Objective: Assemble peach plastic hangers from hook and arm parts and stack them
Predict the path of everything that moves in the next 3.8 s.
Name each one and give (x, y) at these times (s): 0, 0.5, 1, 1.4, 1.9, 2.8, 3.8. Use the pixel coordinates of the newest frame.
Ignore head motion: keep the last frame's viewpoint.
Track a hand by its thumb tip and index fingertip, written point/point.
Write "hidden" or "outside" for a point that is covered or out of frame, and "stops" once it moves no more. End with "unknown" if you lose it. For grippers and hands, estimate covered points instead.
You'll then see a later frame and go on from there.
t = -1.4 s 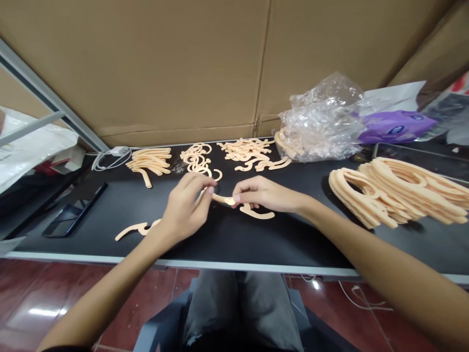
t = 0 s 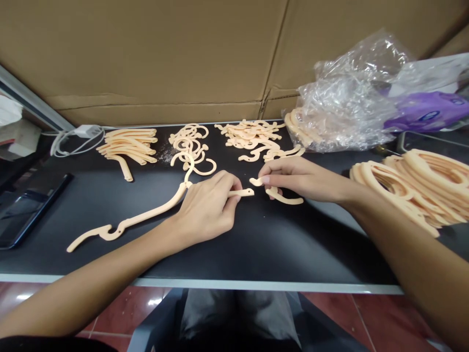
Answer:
peach notched hanger end piece: (276, 195) (270, 188) (255, 178) (254, 187) (264, 196) (264, 199) (259, 201)
left hand: (233, 194)/(236, 193) (231, 194)/(234, 192) (232, 193)/(234, 193) (233, 195)/(235, 195) (238, 195)/(238, 197) (242, 199)/(242, 201) (243, 204)/(242, 207)
right hand: (258, 183)/(262, 190) (257, 175)/(260, 181) (255, 184)/(267, 197) (255, 191)/(277, 200) (258, 191)/(277, 203) (260, 200)/(279, 207) (262, 200)/(277, 213)

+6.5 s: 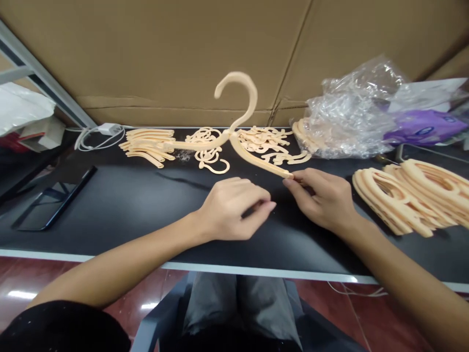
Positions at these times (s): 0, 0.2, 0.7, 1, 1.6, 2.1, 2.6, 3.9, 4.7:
peach folding hanger: (229, 134) (241, 128) (227, 158) (217, 191) (223, 212) (224, 211) (226, 219) (227, 234) (260, 247)
peach notched hanger end piece: (290, 176) (298, 176) (304, 187) (296, 201) (299, 227) (285, 200) hidden (273, 216) (270, 235)
left hand: (271, 202)/(267, 205) (260, 164)/(254, 167) (273, 212)/(261, 222) (251, 239)/(254, 217) (236, 240)/(228, 209) (238, 241)/(232, 213) (224, 242)/(231, 227) (177, 233)/(195, 231) (239, 256)/(262, 212)
right hand: (287, 182)/(287, 185) (292, 180)/(295, 187) (288, 190)/(302, 200) (281, 203)/(295, 211) (291, 223)/(293, 225) (283, 225)/(285, 220) (285, 231)/(263, 222) (284, 230)/(265, 223) (277, 244)/(267, 213)

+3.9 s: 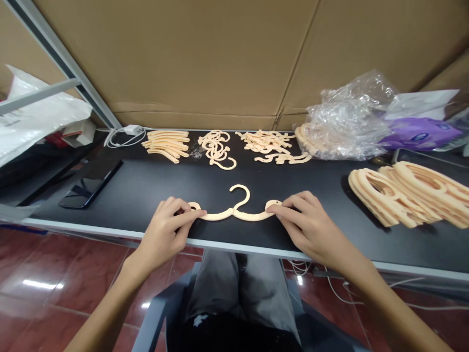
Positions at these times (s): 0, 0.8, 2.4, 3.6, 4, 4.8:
peach folding hanger: (233, 211) (257, 223) (389, 193) (384, 189) stops
peach notched hanger end piece: (273, 204) (270, 219) hidden hidden hidden hidden
peach hanger hook: (226, 166) (226, 166) (226, 166) (245, 188) (239, 188) (261, 194)
peach curved hanger arm: (165, 154) (165, 154) (165, 154) (165, 154) (160, 143) (242, 167)
left hand: (191, 214)/(205, 214) (242, 236)/(263, 201) (252, 202)/(262, 188) (236, 183)/(247, 189) (178, 159)/(180, 154) (249, 192)/(258, 182)
right hand: (282, 217)/(266, 211) (275, 227)/(268, 200) (393, 205)/(409, 201) (261, 165)/(257, 163) (244, 189)/(240, 187) (252, 168)/(245, 174)

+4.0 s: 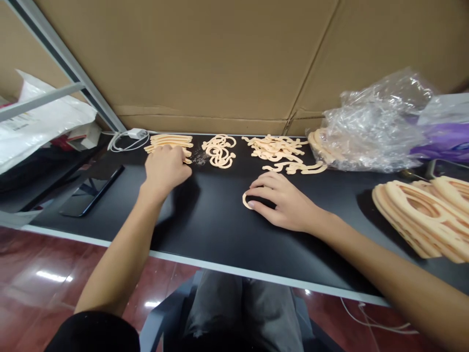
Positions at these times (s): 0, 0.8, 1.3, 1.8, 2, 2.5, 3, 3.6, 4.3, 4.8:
peach hanger hook: (245, 199) (273, 207) (298, 201) (329, 194) (328, 194) (300, 202) (254, 192) (239, 195) (247, 183) (248, 151)
peach curved hanger arm: (163, 149) (253, 179) (257, 179) (264, 176) (261, 179) (295, 145) (277, 174) (270, 178) stops
left hand: (181, 167)/(183, 161) (256, 208)/(266, 196) (288, 227)/(282, 225) (286, 226)/(284, 221) (287, 227)/(286, 223) (301, 220)/(298, 211) (238, 192)/(247, 195) (241, 194)/(222, 197) (239, 186)/(233, 186) (245, 163)/(242, 164)
right hand: (251, 203)/(246, 200) (260, 180)/(252, 185) (257, 188)/(255, 187) (260, 181)/(261, 182) (264, 182)/(259, 181) (297, 156)/(291, 147) (272, 177)/(269, 175) (268, 182)/(262, 175) (276, 177)/(268, 175) (267, 185)/(264, 181)

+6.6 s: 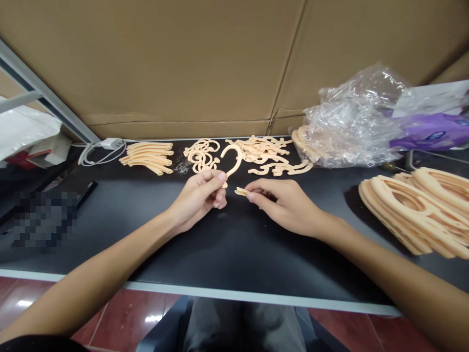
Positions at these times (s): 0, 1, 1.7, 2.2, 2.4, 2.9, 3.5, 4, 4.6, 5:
peach hanger hook: (234, 161) (241, 169) (228, 197) (232, 207) (232, 206) (235, 217) (237, 216) (238, 214) (235, 204) (230, 192)
peach curved hanger arm: (248, 194) (274, 214) (249, 201) (254, 210) (254, 212) (257, 220) (258, 220) (253, 215) (248, 206) (248, 203)
left hand: (233, 174)/(221, 186) (241, 189)/(241, 193) (235, 201)/(241, 202) (237, 208)/(243, 211) (236, 212)/(246, 215) (239, 218)/(246, 225) (236, 218)/(257, 219) (237, 216)/(254, 216) (234, 209)/(250, 208) (231, 202)/(237, 207)
right hand: (249, 193)/(244, 198) (249, 194)/(252, 209) (256, 201)/(258, 215) (257, 209)/(268, 224) (258, 212)/(273, 225) (263, 216)/(270, 230) (263, 217)/(271, 233) (260, 213)/(263, 226) (263, 208)/(256, 213) (266, 205)/(260, 211)

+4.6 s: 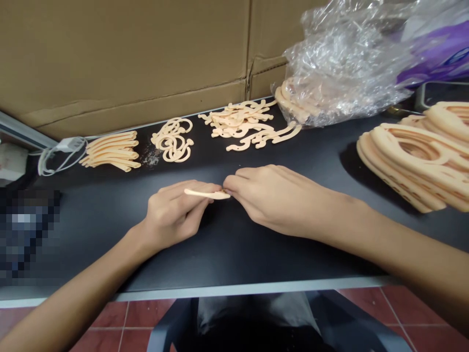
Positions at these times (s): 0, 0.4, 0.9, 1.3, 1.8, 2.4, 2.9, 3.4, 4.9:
peach hanger hook: (206, 195) (201, 181) (200, 187) (204, 183) (200, 188) (203, 186) (207, 187) (203, 194) (94, 91)
peach curved hanger arm: (226, 192) (227, 188) (227, 191) (229, 192) (227, 193) (228, 194) (229, 197) (229, 194) (166, 134)
left hand: (208, 199)/(222, 197) (204, 192)/(211, 196) (205, 196)/(216, 199) (207, 195)/(218, 195) (204, 197)/(221, 198) (207, 200)/(221, 204) (208, 200)/(219, 201) (212, 202)/(227, 201) (113, 123)/(119, 136)
right hand: (243, 191)/(237, 198) (246, 187)/(242, 195) (246, 189)/(245, 198) (248, 189)/(246, 199) (244, 191)/(245, 202) (247, 190)/(248, 202) (251, 194)/(248, 203) (244, 191)/(247, 204) (227, 169)/(226, 170)

